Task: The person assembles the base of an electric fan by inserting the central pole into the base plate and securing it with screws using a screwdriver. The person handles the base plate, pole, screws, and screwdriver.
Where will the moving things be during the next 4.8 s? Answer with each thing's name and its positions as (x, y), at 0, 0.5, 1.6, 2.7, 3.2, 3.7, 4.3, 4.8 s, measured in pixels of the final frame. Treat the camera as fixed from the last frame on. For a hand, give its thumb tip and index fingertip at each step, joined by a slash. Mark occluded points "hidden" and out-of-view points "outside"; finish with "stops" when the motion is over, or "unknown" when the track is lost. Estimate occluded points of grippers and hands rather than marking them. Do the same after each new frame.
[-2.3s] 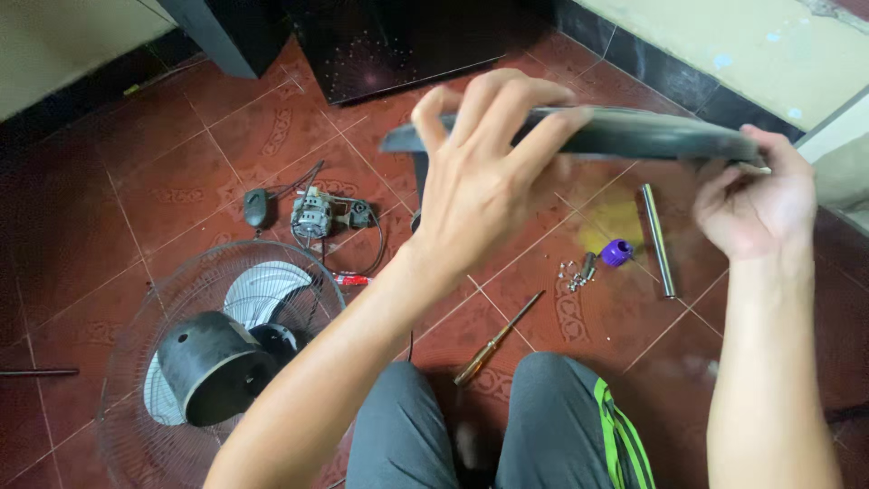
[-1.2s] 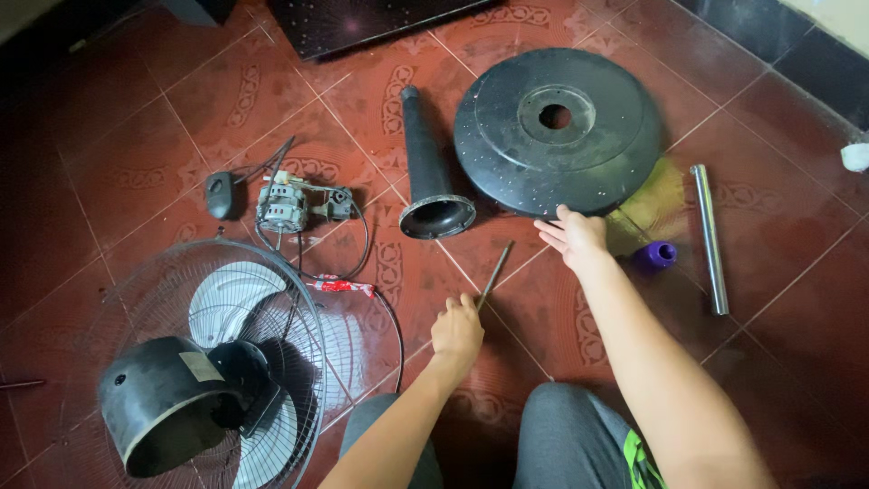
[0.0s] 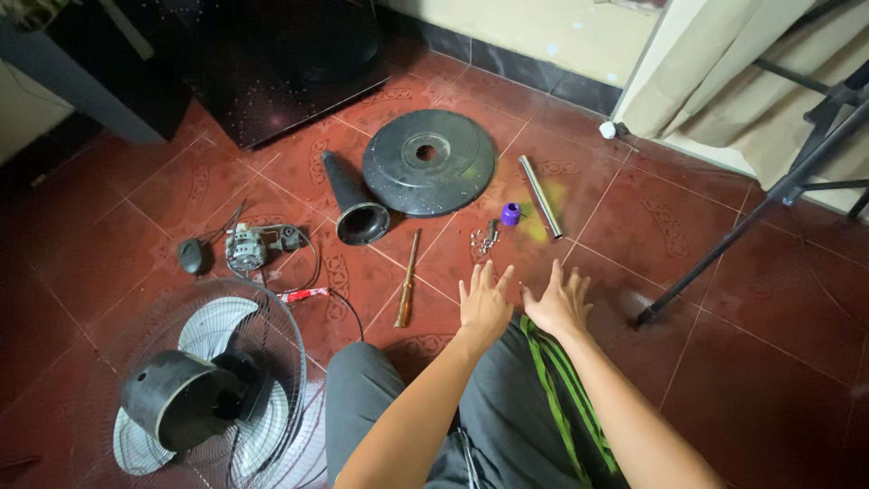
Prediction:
left hand: (509, 306)/(508, 264) (505, 269)/(509, 224) (341, 237)/(319, 190) (152, 386)/(89, 373) (133, 423)/(75, 415) (165, 385)/(117, 370) (287, 277)/(261, 246) (385, 230)/(368, 196)
right hand: (521, 291)/(561, 258) (521, 257)/(558, 223) (347, 208)/(357, 161) (140, 374)/(123, 318) (122, 430)/(94, 387) (161, 392)/(136, 350) (285, 276)/(274, 233) (395, 222)/(402, 188)

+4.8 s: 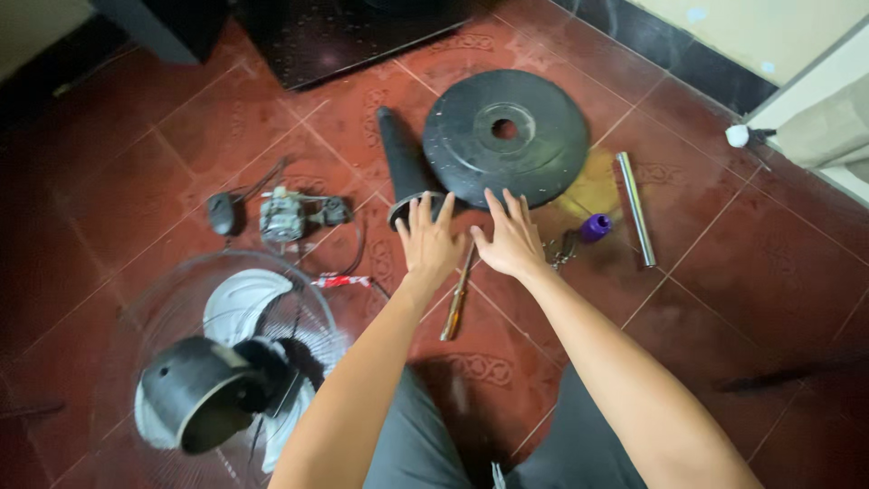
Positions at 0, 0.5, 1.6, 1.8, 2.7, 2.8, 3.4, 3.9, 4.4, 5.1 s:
round black fan base plate: (505, 137) (505, 137) (501, 153) (502, 149) (527, 152) (524, 159) (534, 171) (493, 213) (480, 221) (459, 237)
tapered black fan pole: (405, 163) (405, 163) (405, 163) (405, 163) (405, 163) (404, 182) (342, 122) (437, 114) (419, 106) (385, 150)
left hand: (461, 237)/(447, 193) (493, 225)/(484, 203) (467, 199)/(477, 212) (469, 199)/(479, 204) (410, 239)/(388, 220) (397, 227)/(391, 218) (361, 162)/(353, 168) (425, 194)/(421, 186) (424, 224)/(427, 211) (424, 162)/(385, 150)
right hand: (476, 232)/(491, 190) (560, 188)/(574, 192) (501, 167)/(502, 156) (508, 156)/(512, 147) (570, 168)/(568, 160) (570, 168)/(562, 161) (575, 163)/(583, 155) (486, 221)/(489, 207) (487, 264)/(492, 249) (478, 303)/(483, 291)

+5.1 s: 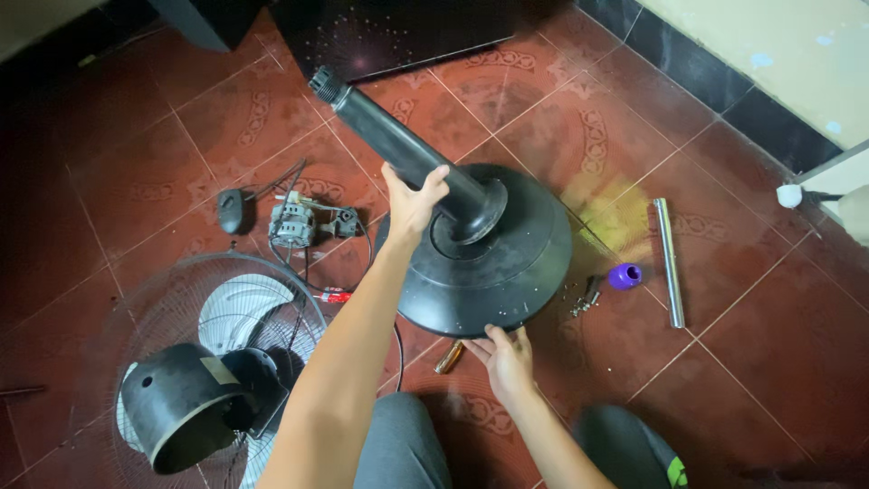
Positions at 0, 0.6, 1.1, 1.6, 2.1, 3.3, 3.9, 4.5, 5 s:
round black fan base plate: (475, 251) (469, 248) (468, 248) (489, 232) (485, 181) (484, 166) (480, 159) stops
tapered black fan pole: (407, 153) (445, 142) (460, 124) (469, 104) (459, 72) (466, 62) (463, 68) (459, 79) (454, 79)
small metal screw: hidden hidden hidden hidden hidden hidden hidden (559, 297) (551, 267)
left hand: (447, 173)/(407, 156) (475, 191)/(445, 143) (478, 167)/(450, 120) (470, 180)/(445, 123) (457, 154)/(472, 158) (461, 172)/(489, 149) (458, 149)/(467, 153) (463, 147)/(460, 153) (460, 142)/(458, 144)
right hand: (489, 326)/(495, 313) (488, 320)/(492, 305) (492, 306)/(496, 287) (520, 269)/(513, 258) (502, 234)/(507, 172) (601, 171)/(619, 134) (568, 274)/(568, 272) (568, 289)/(569, 288) (548, 267)/(552, 265)

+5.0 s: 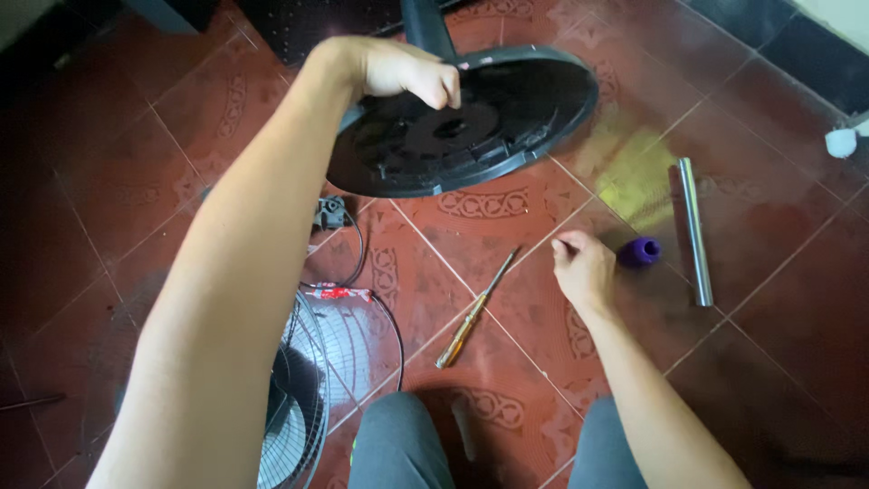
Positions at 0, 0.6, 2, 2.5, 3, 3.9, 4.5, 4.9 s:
round black fan base plate: (459, 125) (461, 110) (470, 114) (470, 121) (478, 143) (461, 148) (456, 149) (448, 140)
tapered black fan pole: (425, 27) (402, 2) outside (407, 1) (416, 11) hidden hidden hidden
small metal screw: (557, 240) (444, 114) hidden hidden hidden hidden (444, 168) (458, 158)
left hand: (436, 104)/(435, 107) (457, 94)/(472, 97) (463, 110)/(470, 111) (467, 117)/(467, 106) (475, 133)/(477, 137) (327, 117)/(357, 121) (322, 134)/(360, 139) (277, 137)/(328, 127)
right hand: (554, 240)/(558, 238) (443, 120)/(450, 114) (443, 119)/(450, 110) (494, 162)/(501, 164) (464, 177)/(468, 142) (444, 194)/(442, 155) (445, 174)/(448, 166) (459, 167)/(462, 158)

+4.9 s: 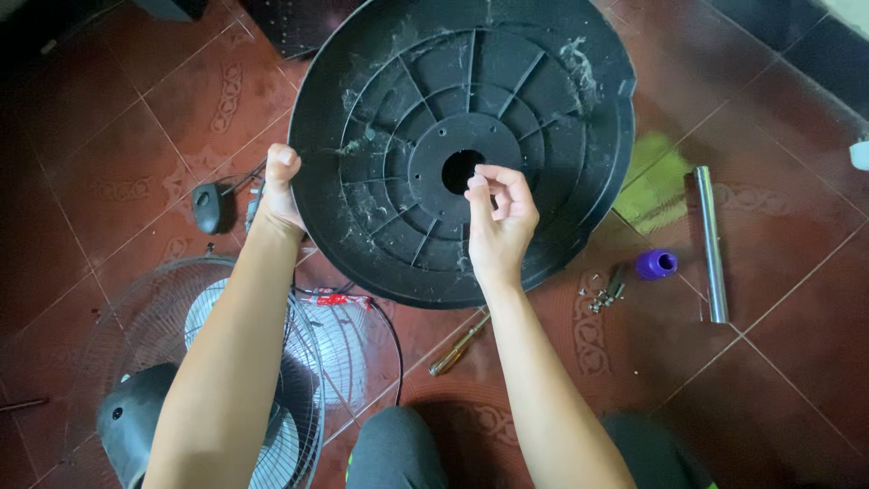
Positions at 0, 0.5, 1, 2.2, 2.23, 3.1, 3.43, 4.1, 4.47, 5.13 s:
round black fan base plate: (462, 152) (465, 160) (470, 159) (443, 215) (443, 215) (476, 194) (479, 188) (490, 184) (486, 172) (367, 228)
small metal screw: (474, 171) (510, 152) (550, 131) hidden hidden hidden hidden hidden hidden hidden
left hand: (291, 148)/(341, 137) (289, 166)/(332, 154) (290, 190)/(315, 152) (262, 229)/(284, 216) (262, 230)/(283, 218) (302, 205)/(301, 185) (303, 207)/(301, 193) (305, 215)/(309, 211) (392, 249)/(313, 176) (374, 251)/(382, 201)
right hand: (475, 180)/(478, 171) (541, 152)/(557, 142) (558, 137)/(561, 129) (505, 207)/(478, 200) (506, 207)/(478, 200) (530, 204)/(494, 206) (531, 205)/(493, 211) (533, 217)/(497, 224) (531, 218)/(495, 225) (439, 184)/(453, 164)

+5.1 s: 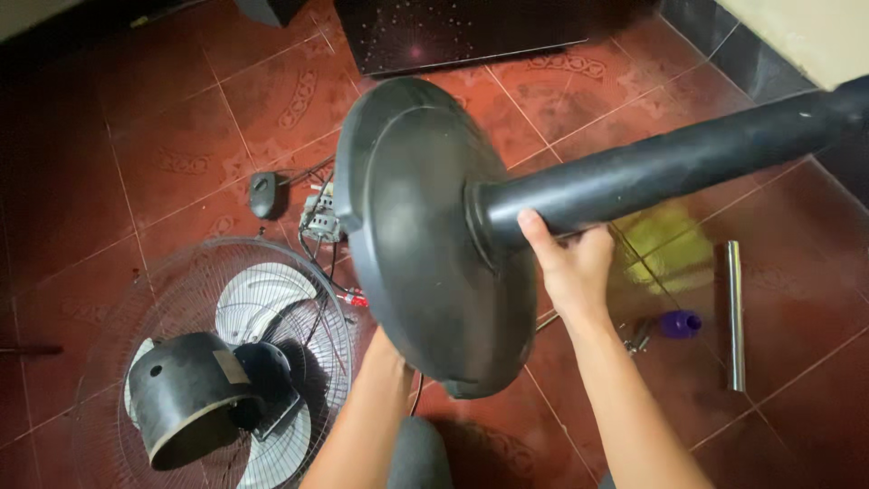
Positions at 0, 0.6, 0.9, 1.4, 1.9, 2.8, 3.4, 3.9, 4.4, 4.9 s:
round black fan base plate: (437, 238) (456, 259) (444, 250) (427, 237) (427, 224) (440, 224) (428, 233) (556, 215) (580, 223) (571, 230)
tapered black fan pole: (659, 168) (679, 183) (675, 187) (644, 188) (664, 191) (646, 210) (652, 191) hidden hidden hidden
left hand: (445, 262)/(452, 214) (420, 297)/(424, 238) (425, 297)/(427, 238) (436, 302)/(434, 244) (449, 304)/(444, 243) (472, 314)/(468, 255) (482, 312)/(477, 250) (396, 264)/(380, 232) (318, 286)/(389, 237) (356, 288)/(409, 242)
right hand: (527, 213)/(539, 196) (656, 221)/(626, 183) (642, 226)/(612, 187) (570, 240)/(591, 220) (664, 228)/(635, 182) (575, 255)/(601, 252) (544, 247)/(561, 207) (601, 279)/(588, 253) (573, 298)/(563, 277) (569, 307)/(560, 286)

